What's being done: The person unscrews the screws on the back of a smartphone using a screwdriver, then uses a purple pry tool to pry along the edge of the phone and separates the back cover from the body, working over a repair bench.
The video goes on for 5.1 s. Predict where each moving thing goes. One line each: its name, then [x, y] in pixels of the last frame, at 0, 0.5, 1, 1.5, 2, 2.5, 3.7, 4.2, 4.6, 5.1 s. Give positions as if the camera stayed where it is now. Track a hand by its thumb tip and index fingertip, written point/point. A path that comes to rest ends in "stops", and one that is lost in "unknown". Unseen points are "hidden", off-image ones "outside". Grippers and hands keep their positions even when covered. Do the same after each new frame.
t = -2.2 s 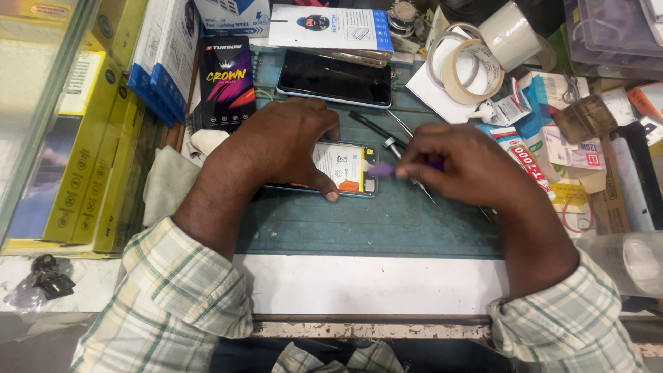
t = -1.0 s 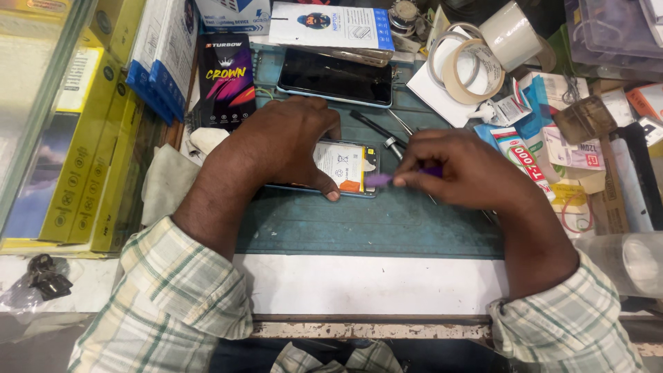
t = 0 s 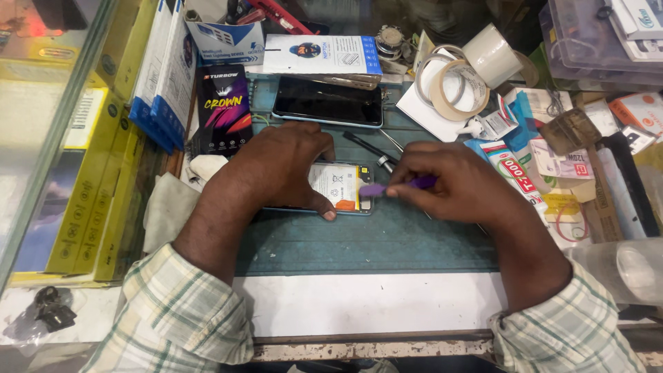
purple toothbrush-like tool: [416, 183] [419, 186] [423, 169] [419, 200] [422, 201] [420, 178] [420, 183] [421, 172] [418, 195] [416, 205]
right hand: [391, 196]/[396, 186] [401, 199]/[403, 188] [399, 175]/[401, 163] [402, 216]/[398, 206] [400, 212]/[399, 203] [398, 191]/[399, 181] [399, 197]/[398, 187] [399, 176]/[398, 166] [401, 208]/[397, 197] [401, 219]/[397, 208]

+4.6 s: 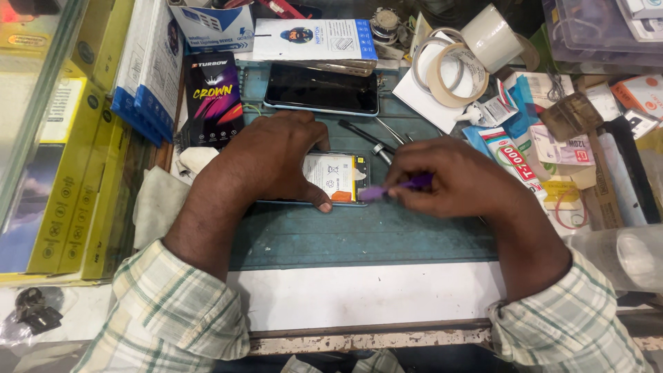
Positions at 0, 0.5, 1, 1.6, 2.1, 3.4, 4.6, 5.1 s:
opened smartphone with exposed battery: [311, 177] [311, 177] [316, 175] [321, 200] [322, 202] [321, 202] [320, 204] [325, 198]
purple toothbrush-like tool: [414, 182] [413, 192] [414, 177] [417, 175] [387, 211] [378, 224] [382, 219] [402, 189]
left hand: [321, 214]/[317, 152] [322, 214]/[317, 151] [334, 203]/[313, 147] [354, 189]/[316, 142] [348, 184]/[318, 144] [348, 185]/[319, 137] [345, 182]/[331, 143] [324, 167]/[273, 127]
right hand: [397, 196]/[393, 185] [397, 207]/[393, 195] [394, 190]/[394, 178] [398, 187]/[401, 175] [375, 223]/[370, 210] [364, 236]/[365, 225] [367, 234]/[364, 222] [385, 201]/[385, 188]

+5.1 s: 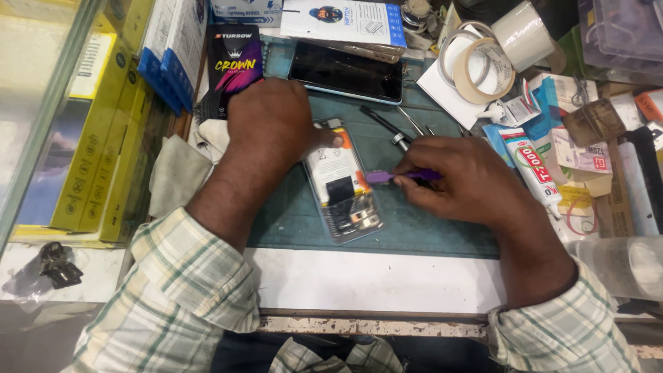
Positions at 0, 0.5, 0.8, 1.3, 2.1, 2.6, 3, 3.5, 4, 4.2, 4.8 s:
opened smartphone with exposed battery: [338, 179] [328, 155] [333, 162] [333, 162] [333, 161] [334, 161] [330, 157] [335, 180] stops
purple toothbrush-like tool: [421, 175] [443, 155] [442, 158] [432, 180] [437, 164] [428, 192] [435, 180] [436, 160] [409, 188] [434, 161] [427, 168]
left hand: [340, 148]/[290, 102] [305, 128]/[306, 102] [344, 202]/[366, 142] [344, 204]/[369, 139] [346, 203]/[369, 139] [345, 202]/[368, 138] [336, 176]/[350, 129] [347, 177]/[353, 114] [350, 178]/[356, 122] stops
right hand: [402, 186]/[403, 173] [421, 160]/[429, 151] [421, 162]/[425, 153] [412, 191]/[415, 182] [416, 172]/[419, 164] [412, 206]/[417, 195] [416, 194]/[425, 183] [418, 165]/[423, 154] [394, 197]/[397, 187] [414, 171]/[417, 159] [404, 176]/[409, 166]

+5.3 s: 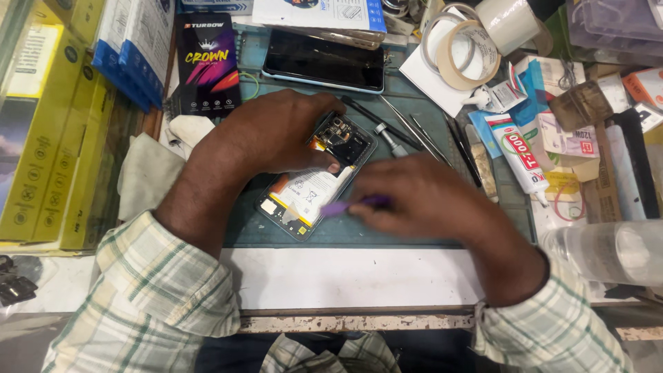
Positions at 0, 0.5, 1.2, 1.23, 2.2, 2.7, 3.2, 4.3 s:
purple toothbrush-like tool: [373, 201] [367, 211] [406, 160] [403, 164] [419, 155] [430, 136] [426, 171] [419, 169]
left hand: [332, 171]/[337, 114] [331, 171]/[335, 114] [342, 160]/[337, 115] [340, 160]/[337, 115] [334, 169]/[336, 113] [329, 182]/[364, 145] [327, 183]/[352, 150] [329, 185]/[351, 146]
right hand: [359, 213]/[361, 202] [356, 221]/[356, 210] [387, 169]/[393, 158] [384, 174]/[389, 163] [398, 162]/[403, 152] [407, 141]/[413, 131] [414, 185]/[413, 175] [405, 184]/[406, 174]

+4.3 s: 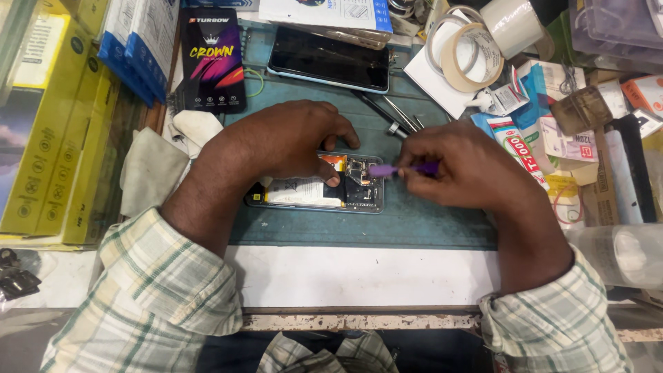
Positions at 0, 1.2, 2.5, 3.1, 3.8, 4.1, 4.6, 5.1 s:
purple toothbrush-like tool: [423, 169] [401, 163] [405, 168] [416, 161] [415, 161] [415, 164] [420, 166] [430, 150]
right hand: [408, 184]/[409, 174] [388, 168]/[384, 157] [393, 178]/[390, 169] [401, 174]/[406, 165] [400, 172]/[406, 163] [403, 177]/[407, 168] [413, 179]/[416, 170] [409, 162]/[414, 149]

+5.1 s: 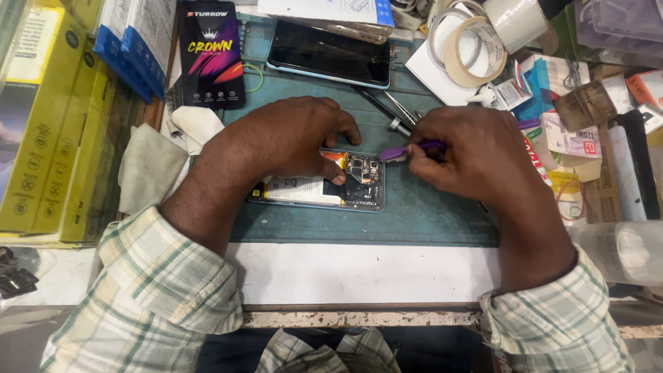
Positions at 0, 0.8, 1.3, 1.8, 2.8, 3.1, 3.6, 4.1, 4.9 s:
purple toothbrush-like tool: [431, 145] [415, 150] [420, 147] [416, 150] [421, 147] [421, 145] [415, 146] [412, 145] [415, 134]
right hand: [410, 157]/[414, 144] [401, 156]/[404, 146] [399, 157]/[404, 146] [402, 158]/[407, 147] [400, 156]/[406, 144] [399, 154]/[403, 144] [397, 155]/[400, 145] [396, 155]/[398, 143] [397, 145]/[399, 135]

